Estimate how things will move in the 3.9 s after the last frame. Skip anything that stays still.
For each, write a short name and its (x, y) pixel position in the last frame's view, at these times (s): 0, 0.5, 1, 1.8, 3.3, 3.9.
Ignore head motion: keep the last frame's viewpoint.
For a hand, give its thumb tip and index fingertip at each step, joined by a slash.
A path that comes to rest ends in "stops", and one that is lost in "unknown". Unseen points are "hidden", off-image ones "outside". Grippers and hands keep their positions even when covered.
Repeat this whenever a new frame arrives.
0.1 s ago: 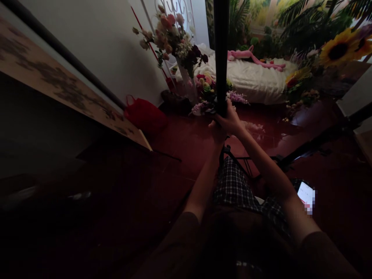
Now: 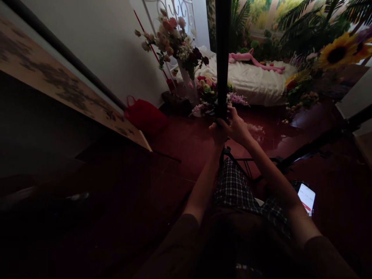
black light stand: (323, 141) (323, 141) (323, 141) (323, 141) (323, 141) (336, 126)
left hand: (226, 120)/(226, 123) (226, 118)/(227, 124) (227, 118)/(227, 124) (227, 118)/(228, 126) (252, 156)/(250, 148) (321, 143)/(313, 138)
right hand: (218, 120)/(221, 109) (233, 137)/(231, 128) (233, 138)/(230, 130) (229, 136)/(232, 131) (308, 153)/(300, 155) (329, 161)/(317, 161)

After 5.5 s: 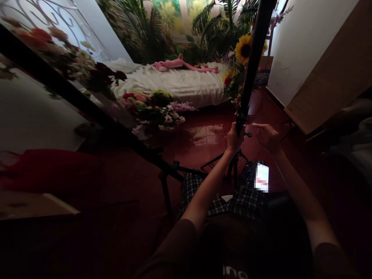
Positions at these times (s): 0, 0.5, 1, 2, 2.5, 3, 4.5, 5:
black light stand: (244, 110) (245, 107) (241, 111) (243, 110) (243, 111) (243, 111) (243, 115) (242, 119)
left hand: (244, 127)/(240, 125) (243, 128)/(240, 123) (243, 128)/(241, 126) (243, 128)/(240, 127) (243, 128)/(240, 127) (243, 128)/(240, 127) (235, 140)/(235, 134) (117, 149)/(118, 149)

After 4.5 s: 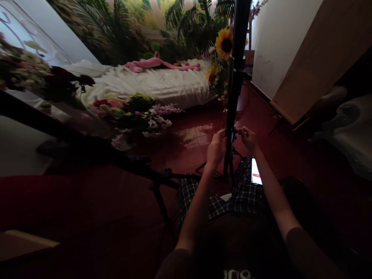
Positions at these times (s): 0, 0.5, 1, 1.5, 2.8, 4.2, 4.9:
black light stand: (98, 149) (98, 149) (78, 137) (74, 140) (76, 139) (79, 144) (69, 145)
left hand: (227, 139)/(227, 133) (93, 167)/(94, 167) (120, 157)/(130, 154) (119, 158)/(128, 156) (130, 154)/(129, 154) (120, 160)/(127, 158) (119, 160)/(127, 158)
right hand: (239, 130)/(240, 136) (240, 129)/(239, 136) (221, 139)/(221, 154) (142, 157)/(144, 164) (81, 167)/(99, 160) (136, 159)/(141, 162) (133, 161)/(150, 166)

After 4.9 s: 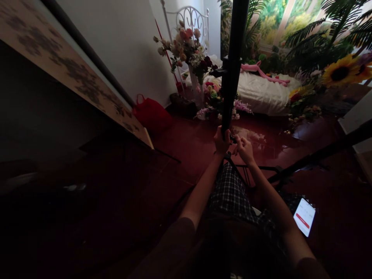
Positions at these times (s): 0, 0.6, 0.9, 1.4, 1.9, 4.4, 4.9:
black light stand: (328, 150) (328, 150) (328, 150) (328, 150) (339, 141) stops
left hand: (228, 130)/(227, 130) (227, 129)/(227, 128) (226, 147)/(221, 140) (304, 166)/(300, 152) (322, 156)/(314, 153) (317, 158)/(312, 152) (312, 158)/(311, 150)

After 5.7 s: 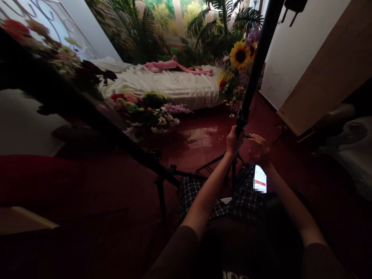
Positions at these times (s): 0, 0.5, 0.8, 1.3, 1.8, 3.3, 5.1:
black light stand: (113, 136) (113, 136) (113, 136) (113, 136) (113, 136) (106, 125) (108, 127)
black light stand: (245, 111) (244, 112) (245, 112) (246, 111) (245, 111) (242, 121) (242, 121)
left hand: (243, 130)/(239, 128) (244, 130)/(240, 128) (244, 130)/(240, 128) (243, 130)/(240, 128) (243, 130)/(240, 128) (128, 142)/(136, 142) unknown
right hand: (249, 146)/(248, 138) (244, 148)/(246, 135) (249, 142)/(247, 131) (249, 139)/(245, 133) (247, 137)/(245, 129) (164, 153)/(147, 164) (109, 148)/(89, 118)

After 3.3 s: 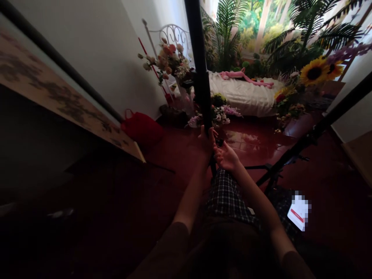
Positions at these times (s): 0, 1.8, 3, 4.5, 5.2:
right hand: (224, 143)/(213, 146) (199, 127)/(200, 106) (223, 148)/(216, 139) (293, 163)/(290, 163) (305, 164)/(298, 163)

